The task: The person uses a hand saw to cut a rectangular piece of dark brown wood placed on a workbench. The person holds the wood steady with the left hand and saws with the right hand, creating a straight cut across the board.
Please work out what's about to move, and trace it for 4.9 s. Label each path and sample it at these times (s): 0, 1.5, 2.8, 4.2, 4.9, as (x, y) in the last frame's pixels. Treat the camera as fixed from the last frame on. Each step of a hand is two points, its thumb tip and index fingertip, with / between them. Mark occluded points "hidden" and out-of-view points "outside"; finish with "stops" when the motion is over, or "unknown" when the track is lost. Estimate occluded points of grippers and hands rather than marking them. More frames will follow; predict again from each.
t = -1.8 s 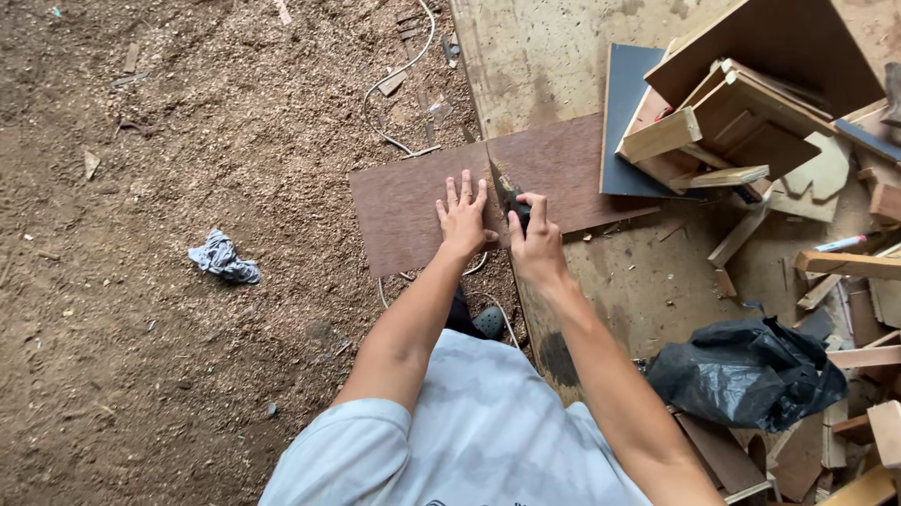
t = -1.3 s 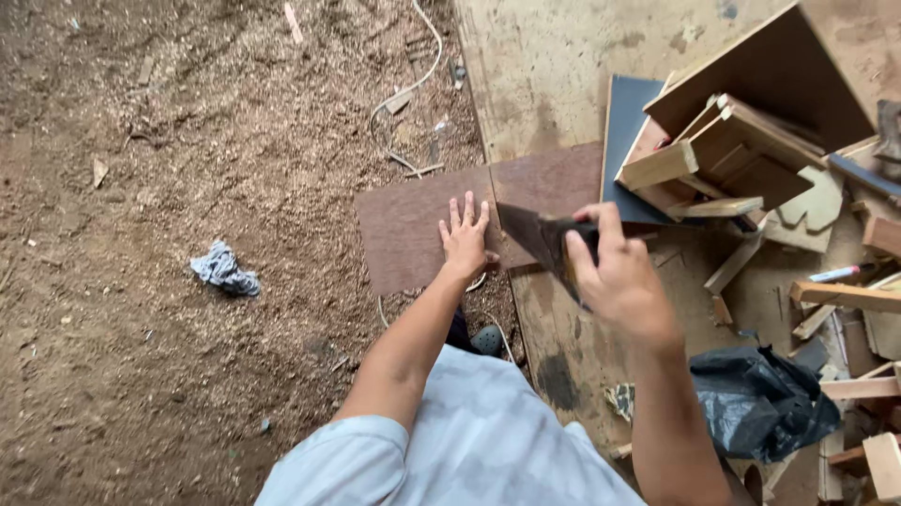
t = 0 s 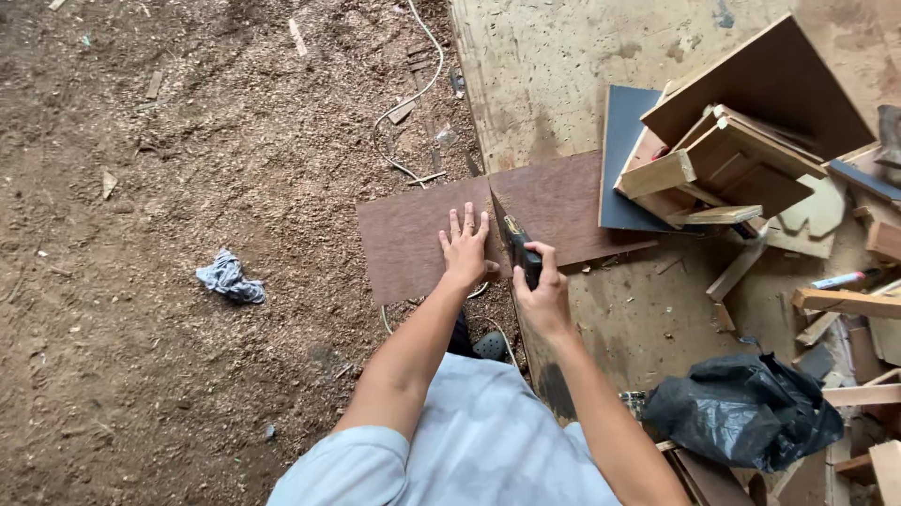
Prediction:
hand saw with black handle: (514, 236) (510, 239) (522, 269) (541, 315) (523, 279)
right hand: (516, 261)/(529, 241) (516, 268)/(523, 238) (535, 302)/(545, 271) (553, 364)/(557, 370) (523, 324)/(535, 339)

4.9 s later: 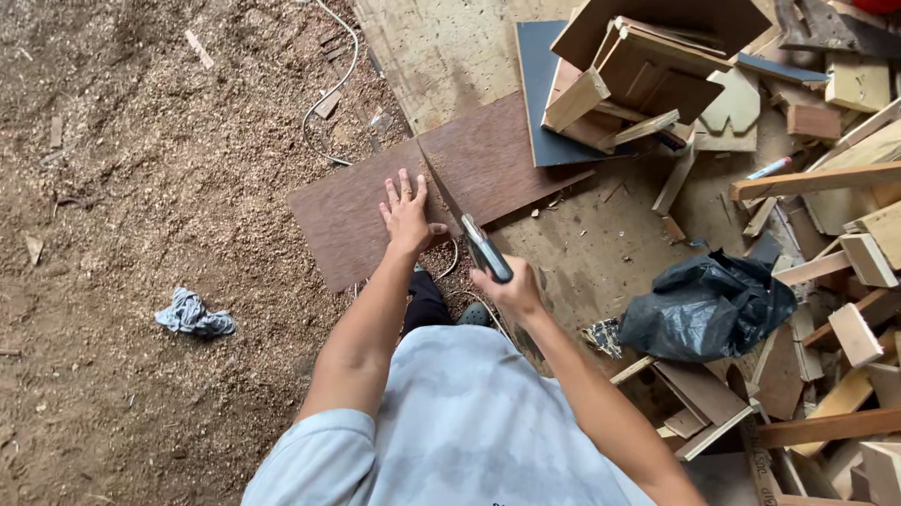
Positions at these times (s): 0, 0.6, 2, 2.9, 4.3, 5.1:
hand saw with black handle: (467, 226) (452, 195) (451, 189) (441, 181) (456, 208) (442, 180)
right hand: (476, 271)/(492, 283) (468, 237)/(471, 251) (459, 222)/(464, 236) (454, 217)/(456, 230) (471, 248)/(478, 264) (452, 199)/(458, 212)

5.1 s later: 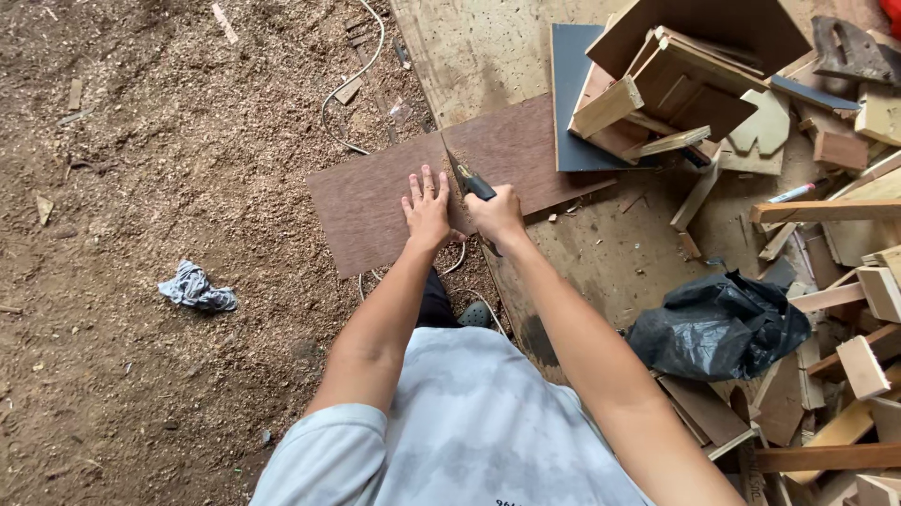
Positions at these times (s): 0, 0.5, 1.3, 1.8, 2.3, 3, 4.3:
hand saw with black handle: (465, 179) (507, 261) (472, 197) (504, 254) (471, 190) (487, 224) (465, 180)
right hand: (473, 198)/(478, 212) (526, 310)/(532, 326) (484, 241)/(485, 255) (523, 303)/(531, 317) (481, 224)/(484, 237) (503, 267)/(507, 285) (475, 210)/(478, 224)

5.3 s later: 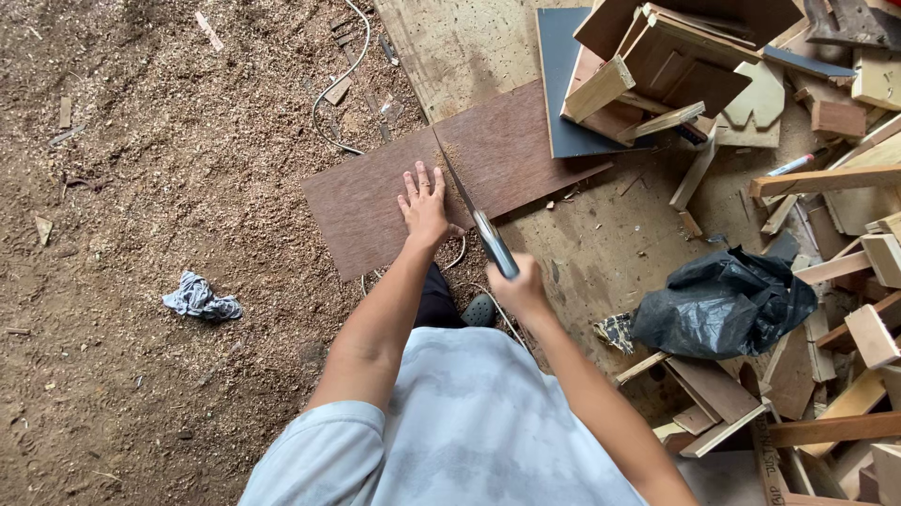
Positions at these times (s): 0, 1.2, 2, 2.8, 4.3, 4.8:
hand saw with black handle: (477, 216) (480, 227) (516, 298) (494, 242) (482, 222) (484, 230)
right hand: (494, 269)/(500, 286) (495, 279)/(502, 296) (535, 358)/(543, 376) (512, 299)/(522, 315) (501, 272)/(510, 289) (504, 282)/(516, 299)

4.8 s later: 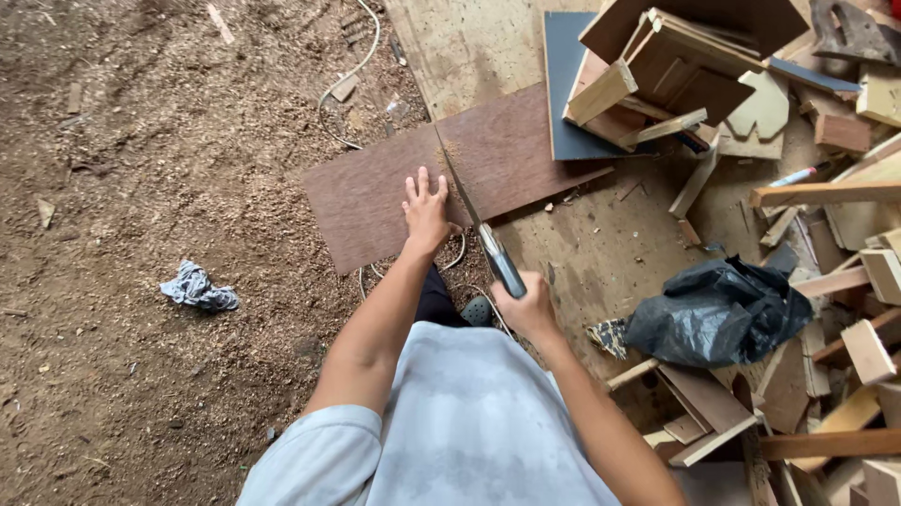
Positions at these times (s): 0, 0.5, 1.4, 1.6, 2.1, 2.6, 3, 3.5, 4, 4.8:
hand saw with black handle: (483, 231) (506, 249) (521, 286) (507, 249) (475, 196) (515, 281) (465, 188) (513, 284) (465, 183) (510, 264)
right hand: (500, 283)/(511, 301) (525, 297)/(535, 314) (548, 346)/(555, 359) (527, 290)/(534, 306) (484, 243)/(491, 259) (538, 338)/(545, 351) (471, 222)/(478, 237) (533, 342)/(545, 357) (472, 219)/(479, 232) (533, 316)/(540, 332)

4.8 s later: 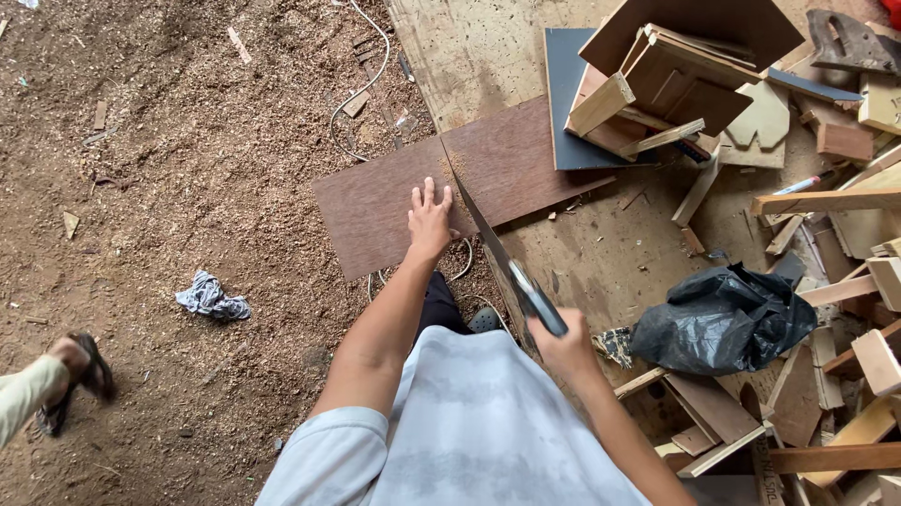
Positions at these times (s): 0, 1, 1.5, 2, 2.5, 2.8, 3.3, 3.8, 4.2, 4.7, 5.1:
hand saw with black handle: (510, 267) (513, 287) (464, 190) (515, 286) (474, 213) (475, 208) (520, 288) (468, 201) (507, 281) (478, 218) (483, 228)
right hand: (533, 319)/(541, 334) (532, 346)/(538, 356) (471, 222)/(476, 236) (536, 343)/(541, 353) (486, 258)/(490, 273) (485, 253)/(490, 268) (547, 352)/(552, 362) (479, 239)/(485, 253) (528, 337)/(535, 353) (493, 265)/(499, 281) (499, 273)/(506, 290)

